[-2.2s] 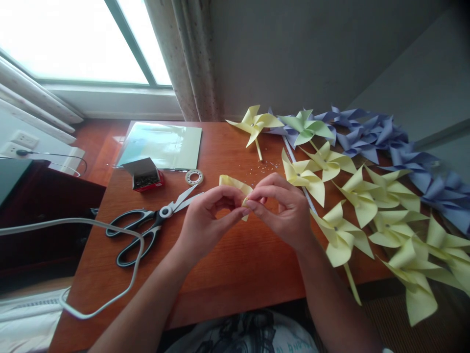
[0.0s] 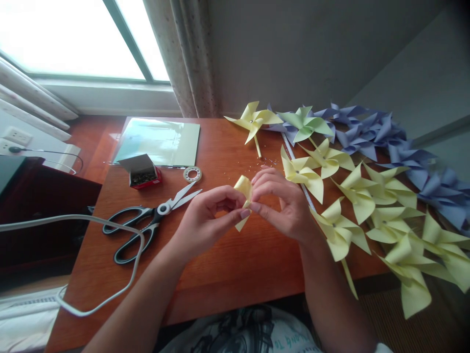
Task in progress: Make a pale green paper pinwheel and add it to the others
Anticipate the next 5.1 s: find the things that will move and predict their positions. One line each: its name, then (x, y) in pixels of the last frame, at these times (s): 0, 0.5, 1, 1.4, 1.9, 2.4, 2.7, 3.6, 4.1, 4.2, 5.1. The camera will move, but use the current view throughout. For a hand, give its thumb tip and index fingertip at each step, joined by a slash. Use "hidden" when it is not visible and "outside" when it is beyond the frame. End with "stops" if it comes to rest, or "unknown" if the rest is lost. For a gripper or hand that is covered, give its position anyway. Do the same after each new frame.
pale yellow rolled paper: (244, 198) (246, 199) (246, 198) (248, 201) (245, 201) (247, 208) (247, 208) (243, 208) (243, 208) (244, 208) (235, 206)
left hand: (257, 217)/(248, 211) (253, 214)/(244, 203) (255, 212)/(245, 208) (253, 214)/(246, 203) (256, 218)/(247, 212) (255, 221)/(251, 214) (251, 212)/(251, 209) (250, 207)/(243, 196) (251, 205)/(244, 200) (253, 209)/(243, 201) (242, 194)/(234, 195)
right hand: (250, 204)/(255, 209) (248, 201)/(248, 202) (245, 205)/(249, 204) (247, 205)/(248, 201) (244, 208)/(249, 206) (246, 211)/(249, 206) (244, 211)/(250, 205) (245, 199)/(246, 195) (245, 197)/(248, 198) (245, 198)/(248, 199) (242, 198)/(244, 200)

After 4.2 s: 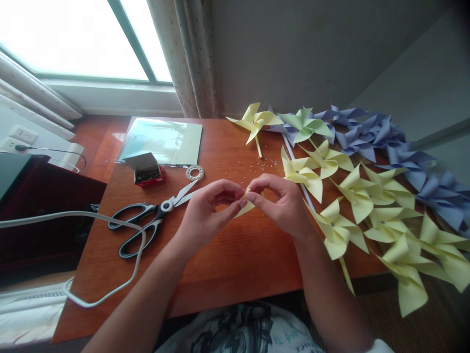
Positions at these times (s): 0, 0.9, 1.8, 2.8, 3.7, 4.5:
pale yellow rolled paper: (245, 205) (236, 203) (237, 201) (239, 200) stops
left hand: (253, 206)/(244, 199) (242, 192)/(235, 193) (242, 193)/(238, 190) (244, 195)/(239, 188) stops

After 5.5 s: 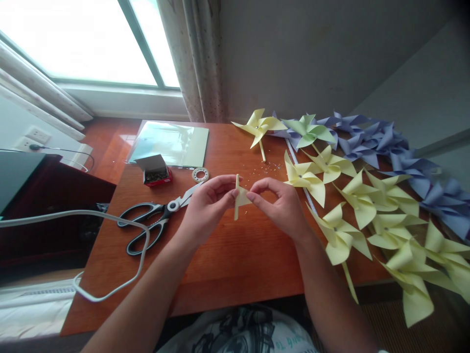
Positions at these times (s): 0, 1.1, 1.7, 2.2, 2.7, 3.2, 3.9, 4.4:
left hand: (245, 193)/(242, 181) (247, 195)/(246, 183) (248, 197)/(245, 188) (248, 195)/(244, 182) (247, 198)/(243, 190) (249, 201)/(241, 189) (248, 199)/(244, 194) (245, 196)/(241, 191)
right hand: (247, 194)/(252, 196) (253, 189)/(256, 193) (253, 189)/(257, 192) (253, 188)/(258, 191) (251, 189)/(257, 192) (252, 188)/(256, 190) (252, 189)/(254, 189) (245, 198)/(249, 187)

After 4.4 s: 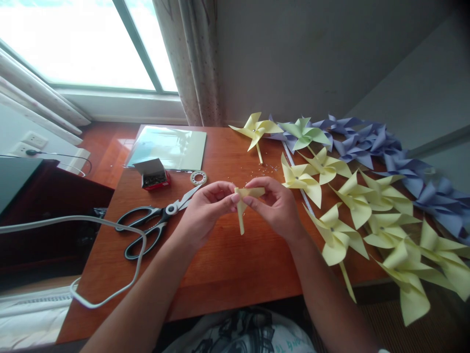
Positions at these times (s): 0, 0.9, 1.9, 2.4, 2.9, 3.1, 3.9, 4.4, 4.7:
pale yellow rolled paper: (243, 201) (235, 190) (242, 189) (234, 187) (241, 192) stops
left hand: (243, 198)/(238, 193) (240, 195)/(233, 188) (242, 195)/(234, 188) (240, 194)/(231, 188) (232, 185)/(227, 178) (241, 191)/(240, 186) (242, 197)/(239, 191) (242, 198)/(240, 193) (245, 201)/(241, 195)
right hand: (243, 200)/(246, 189) (240, 197)/(235, 194) (241, 191)/(251, 180) (242, 196)/(233, 192) (247, 195)/(246, 192) (245, 197)/(242, 194) (242, 196)/(242, 196) stops

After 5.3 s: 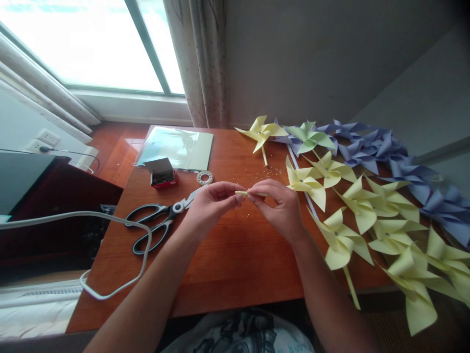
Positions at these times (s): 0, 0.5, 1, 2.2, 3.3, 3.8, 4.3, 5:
pale yellow rolled paper: (245, 194) (243, 189) (242, 190) (245, 210) (243, 212) (242, 210) (245, 209) (248, 199)
left hand: (248, 198)/(246, 191) (245, 193)/(245, 185) (246, 192)/(242, 189) (259, 205)/(256, 193) (258, 204)/(253, 195) (258, 206)/(250, 195) (255, 198)/(248, 193) (256, 200)/(255, 201)
right hand: (249, 195)/(246, 198) (247, 194)/(248, 193) (240, 198)/(244, 196) (252, 196)/(255, 200) (252, 193)/(253, 197) (252, 198)/(253, 191) (252, 197)/(250, 196) (254, 197)/(254, 198)

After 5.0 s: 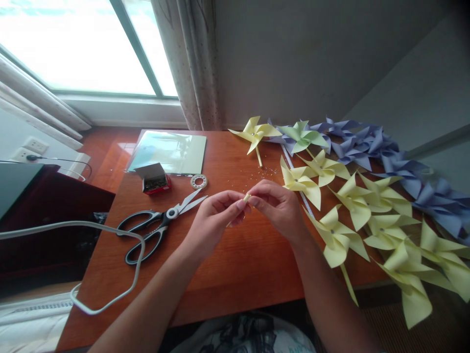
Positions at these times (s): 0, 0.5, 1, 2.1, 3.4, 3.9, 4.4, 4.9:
pale yellow rolled paper: (242, 203) (244, 201) (243, 202) (195, 176) (221, 186) (226, 193) (223, 186) (225, 185)
small roll of clear tape: (198, 181) (198, 181) (198, 181) hidden (237, 186) (236, 189) (241, 187) (242, 186)
left hand: (250, 203)/(250, 204) (249, 202)/(244, 207) (248, 200)/(245, 209) (201, 176)/(201, 181) (222, 187)/(223, 188) (228, 193)/(230, 195) (227, 188)/(228, 187) (226, 187)/(228, 188)
right hand: (248, 200)/(248, 201) (246, 204)/(247, 204) (247, 203)/(242, 201) (212, 186)/(205, 183) (240, 199)/(232, 197) (237, 203)/(236, 203) (247, 190)/(245, 190) (247, 192)/(245, 192)

